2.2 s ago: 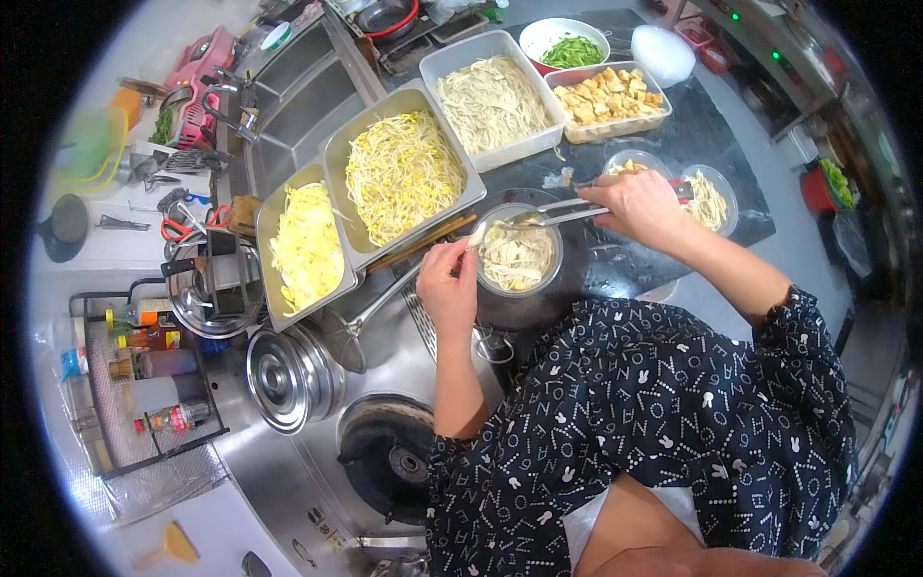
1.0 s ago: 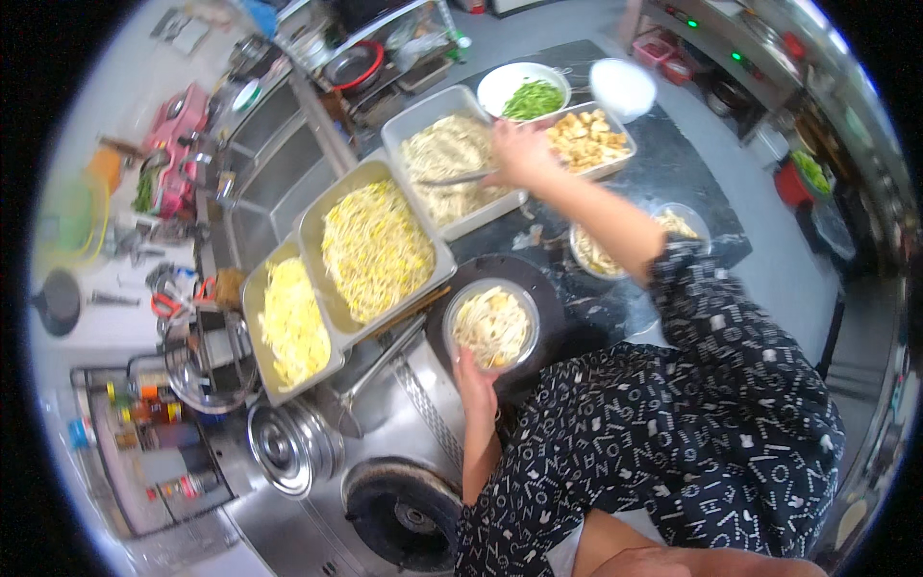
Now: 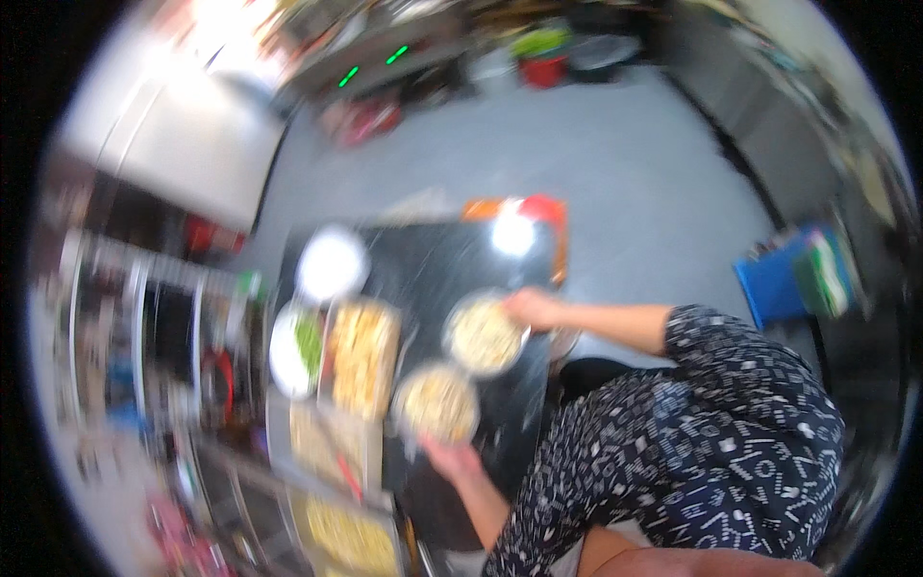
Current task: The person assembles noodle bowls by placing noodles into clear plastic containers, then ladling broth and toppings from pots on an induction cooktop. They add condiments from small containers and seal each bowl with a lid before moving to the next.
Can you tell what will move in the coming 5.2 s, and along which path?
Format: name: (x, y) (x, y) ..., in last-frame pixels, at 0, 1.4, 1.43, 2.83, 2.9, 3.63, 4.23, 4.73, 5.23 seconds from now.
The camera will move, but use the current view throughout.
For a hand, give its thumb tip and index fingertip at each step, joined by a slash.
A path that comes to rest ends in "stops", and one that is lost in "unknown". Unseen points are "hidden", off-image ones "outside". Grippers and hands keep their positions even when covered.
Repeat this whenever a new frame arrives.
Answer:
round clear plastic noodle bowl: (437, 404) (711, 10) (723, 12) outside outside outside outside outside outside
round clear plastic noodle bowl: hidden (729, 1) (738, 4) (780, 16) stops
round clear plastic noodle bowl: (486, 335) (785, 55) (790, 55) (814, 47) stops
left hand: (416, 431)/(421, 412) outside/(697, 6) outside/(710, 7) outside outside outside outside unknown
right hand: (504, 311)/(512, 313) (800, 81)/(790, 85) (807, 81)/(797, 85) unknown

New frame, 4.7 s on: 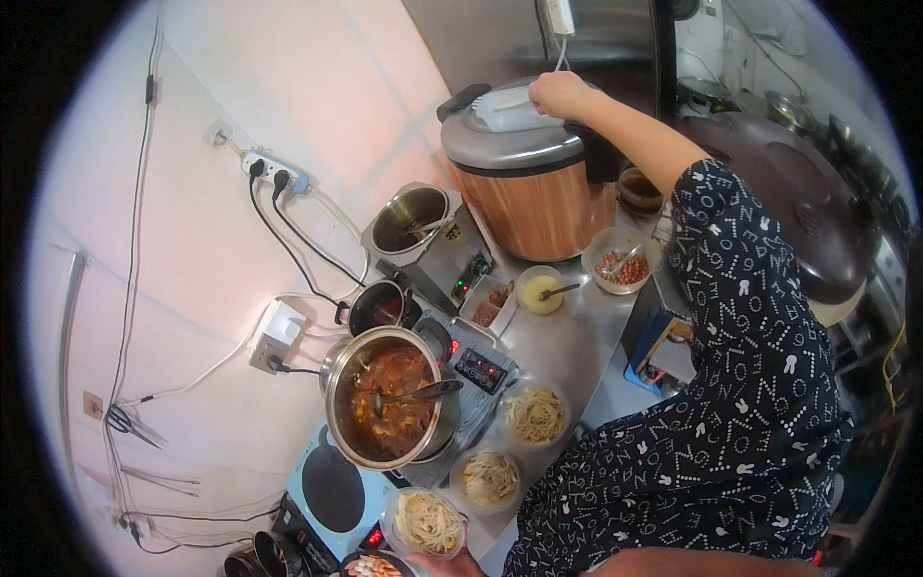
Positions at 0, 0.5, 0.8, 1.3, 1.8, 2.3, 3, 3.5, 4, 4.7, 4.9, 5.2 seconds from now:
clear rectangular plastic container: (513, 111) (510, 112) (511, 110) (512, 108) (509, 115) (515, 99) (526, 71) (493, 54) (504, 111) (504, 126) (508, 106) (520, 109)
white plastic rice fork: (505, 101) (505, 101) (505, 101) (505, 101) (513, 96) (532, 88) stops
right hand: (543, 107)/(542, 104) (543, 102)/(544, 99) (537, 96)/(538, 92) (546, 102)/(546, 96) (546, 110)/(541, 104) (563, 108)/(566, 108) (565, 91)/(572, 88) (548, 55)/(547, 59) (544, 107)/(544, 108) (558, 116)/(557, 108) (557, 85)/(558, 83) (557, 91)/(549, 85)

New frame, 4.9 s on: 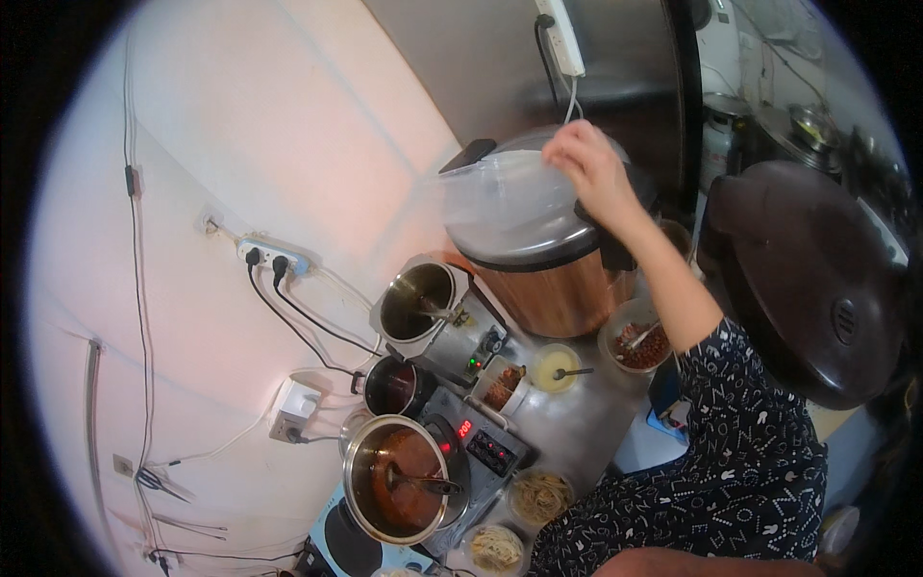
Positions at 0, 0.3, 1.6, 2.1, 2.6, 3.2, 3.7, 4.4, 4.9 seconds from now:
metal ladle with black handle: (421, 482) (421, 482) (421, 482) (421, 482) (414, 466) (445, 501) (425, 476) (442, 522) (442, 522)
clear rectangular plastic container: (498, 190) (517, 181) (573, 162) stops
right hand: (555, 161)/(555, 158) (559, 156)/(548, 148) (506, 329)/(507, 330) (457, 377)/(461, 369) (449, 468)/(439, 461) (485, 504)/(479, 497) (469, 486)/(449, 480) (511, 339)/(531, 337) (506, 346)/(530, 333)

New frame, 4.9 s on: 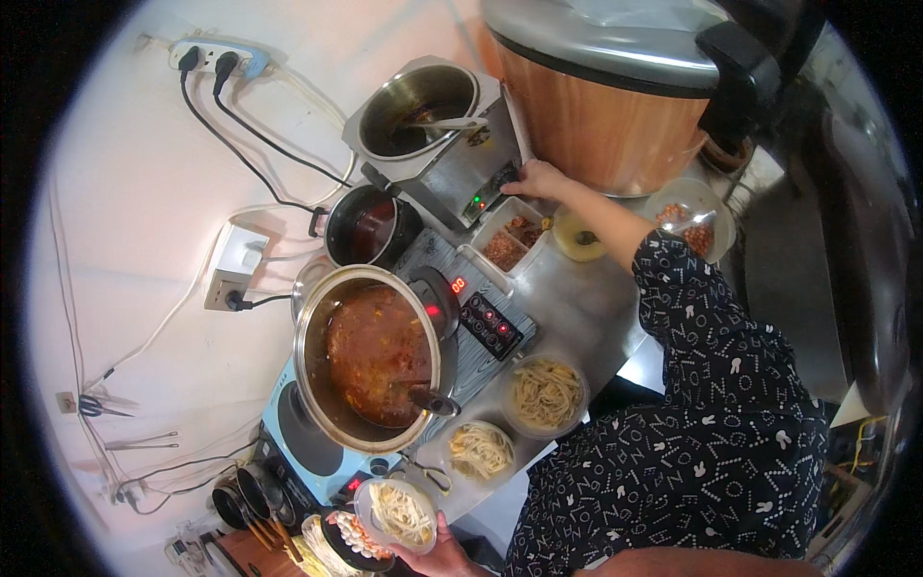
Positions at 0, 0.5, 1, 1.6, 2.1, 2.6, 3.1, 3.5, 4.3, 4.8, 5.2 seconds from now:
round clear plastic noodle bowl: (398, 515) (394, 511) (389, 511) (385, 498) (372, 480) (296, 417) (295, 428) (295, 435) (377, 474) (378, 457) (378, 474)
metal ladle with black handle: (418, 395) (412, 365) (384, 326) (399, 309) (427, 320) (406, 316) (439, 339) (428, 339) (444, 359) (420, 410) (405, 437)
left hand: (385, 542)/(389, 515) (386, 546)/(379, 512) (377, 549)/(370, 515) (374, 531)/(363, 502) (355, 512)/(348, 482) (288, 461)/(281, 417) unknown
right hand: (500, 192)/(525, 183) (463, 392)/(451, 370) (415, 345)/(426, 330) (439, 334)/(437, 325) (481, 352)/(481, 331) (446, 349)/(449, 333) (481, 376)/(484, 357) (438, 374)/(450, 369) (460, 386)/(473, 393) (441, 450)/(443, 449) (450, 488)/(428, 470)

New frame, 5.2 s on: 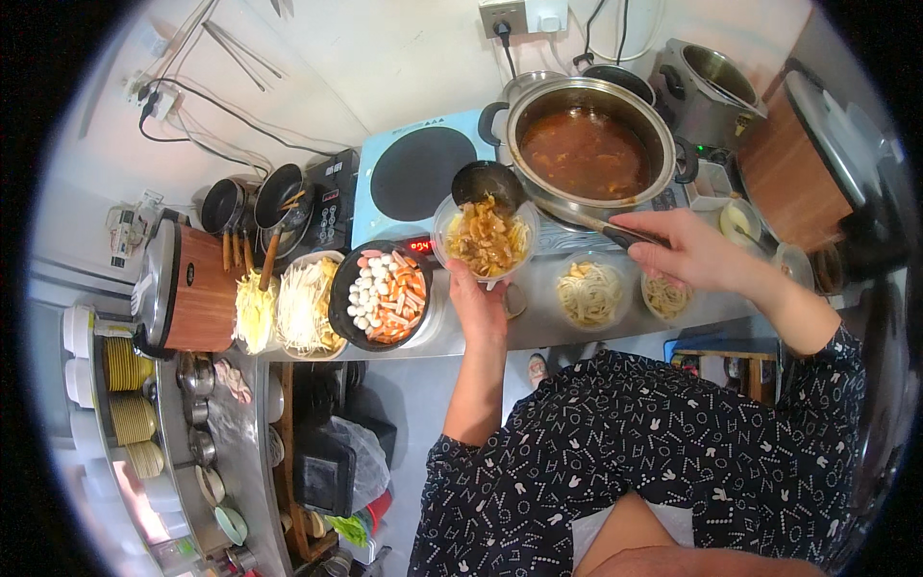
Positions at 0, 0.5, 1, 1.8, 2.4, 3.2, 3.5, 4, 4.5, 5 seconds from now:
round clear plastic noodle bowl: (485, 237) (476, 235) (487, 232) (507, 225) (503, 236) (498, 237) (498, 235) (496, 230) stops
metal ladle with black handle: (570, 215) (576, 211) (642, 158) (671, 162) (582, 221) (622, 150) (635, 161) (661, 167) (663, 161) (611, 176)
left hand: (444, 260)/(465, 243) (432, 267)/(448, 240) (432, 263)/(449, 228) (455, 248)/(480, 223) (462, 254)/(485, 238) (452, 264)/(474, 239) (445, 266)/(467, 233) unknown
right hand: (634, 254)/(616, 224) (668, 268)/(643, 215) (666, 178)/(663, 178) (706, 166)/(706, 181) (655, 239)/(626, 236) (684, 211)/(664, 166) (667, 186)/(659, 179) (691, 173)/(693, 188) (696, 171)/(685, 174) (685, 181)/(661, 183)

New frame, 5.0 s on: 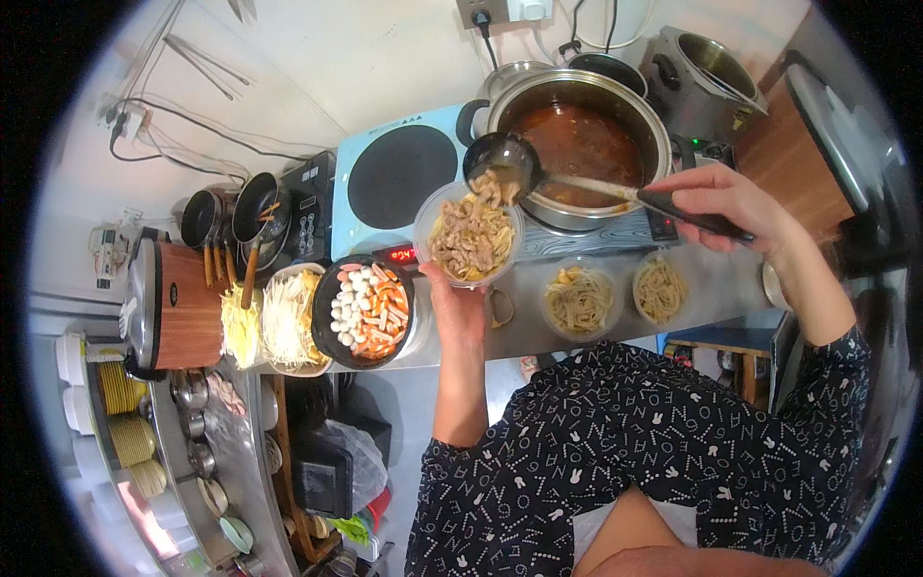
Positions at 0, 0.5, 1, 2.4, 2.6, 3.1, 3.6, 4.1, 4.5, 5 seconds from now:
round clear plastic noodle bowl: (470, 235) (468, 245) (470, 243) (482, 236) (483, 236) (482, 239) (488, 239) (479, 247) (480, 242) (486, 241)
metal ladle with black handle: (598, 188) (565, 193) (563, 217) (646, 161) (642, 165) (639, 157) (617, 178) (564, 221) (613, 143) (641, 165)
left hand: (418, 265)/(444, 235) (413, 279)/(441, 246) (415, 273)/(444, 242) (428, 268)/(456, 236) (432, 267)/(459, 237) (430, 270)/(458, 242) (440, 266)/(467, 241) (432, 274)/(453, 249) stops
right hand: (678, 196)/(651, 195) (642, 224)/(615, 200) (645, 260)/(611, 212) (683, 164)/(681, 178) (684, 171)/(679, 183) (670, 170)/(668, 179) (682, 183)/(662, 191) (634, 260)/(612, 229) (674, 195)/(661, 162) (681, 176)/(670, 179)

